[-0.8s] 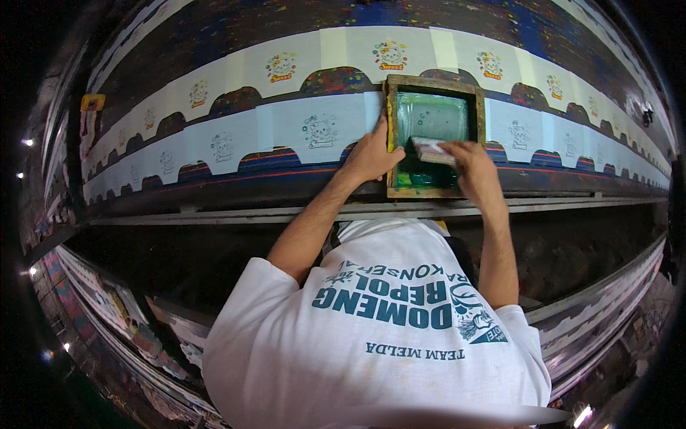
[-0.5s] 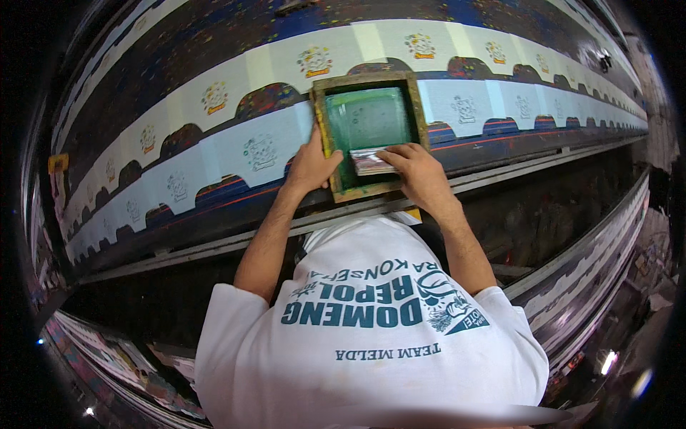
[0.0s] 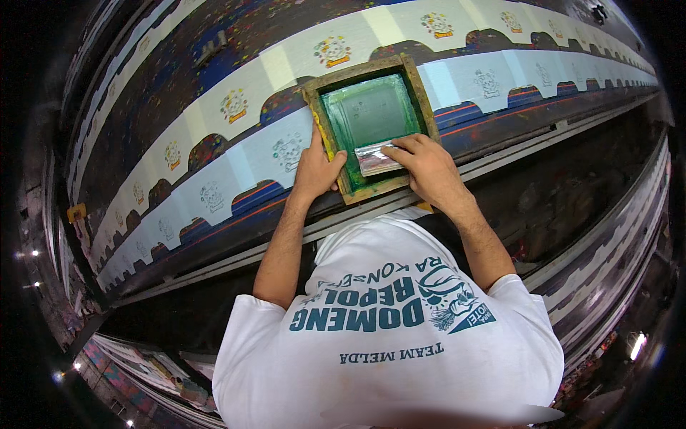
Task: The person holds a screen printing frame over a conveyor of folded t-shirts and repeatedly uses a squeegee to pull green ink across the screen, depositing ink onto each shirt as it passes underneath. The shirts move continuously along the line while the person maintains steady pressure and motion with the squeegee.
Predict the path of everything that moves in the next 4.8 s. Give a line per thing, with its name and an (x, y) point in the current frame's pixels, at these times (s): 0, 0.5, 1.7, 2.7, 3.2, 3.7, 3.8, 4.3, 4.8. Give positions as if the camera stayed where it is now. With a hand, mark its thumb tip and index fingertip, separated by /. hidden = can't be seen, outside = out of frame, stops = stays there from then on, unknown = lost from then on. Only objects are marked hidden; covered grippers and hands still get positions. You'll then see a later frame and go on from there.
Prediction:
wooden screen printing frame: (373, 130) (390, 122) (398, 122) (396, 121) (474, 96) (474, 96) (464, 100) (465, 99) (479, 97)
squeegee with shiny handle: (384, 158) (403, 146) (406, 151) (407, 148) (487, 119) (494, 121) (493, 124) (478, 82) (478, 74)
left hand: (342, 154)/(316, 119) (356, 147)/(333, 114) (369, 144)/(338, 109) (365, 145)/(333, 111) (444, 116)/(412, 80) (441, 119)/(420, 89) (442, 118)/(420, 82) (445, 118)/(421, 85) (458, 112)/(425, 78)
right hand: (411, 170)/(387, 148) (422, 162)/(404, 140) (434, 153)/(410, 143) (432, 160)/(410, 142) (503, 133)/(490, 114) (505, 133)/(495, 116) (507, 133)/(493, 118) (496, 88)/(478, 78) (495, 80)/(480, 70)

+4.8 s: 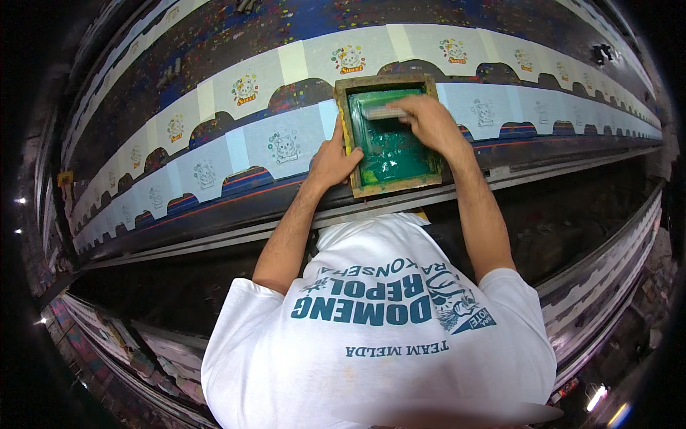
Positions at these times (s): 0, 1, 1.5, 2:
wooden screen printing frame: (391, 135) (403, 129) (473, 123) (472, 122)
squeegee with shiny handle: (390, 110) (409, 155) (481, 145) (482, 146)
left hand: (359, 151)/(336, 113) (368, 145)/(345, 104) (443, 136)/(421, 98) (438, 133)/(422, 95)
right hand: (411, 117)/(393, 106) (429, 171)/(413, 150) (495, 161)/(484, 141) (493, 161)/(484, 142)

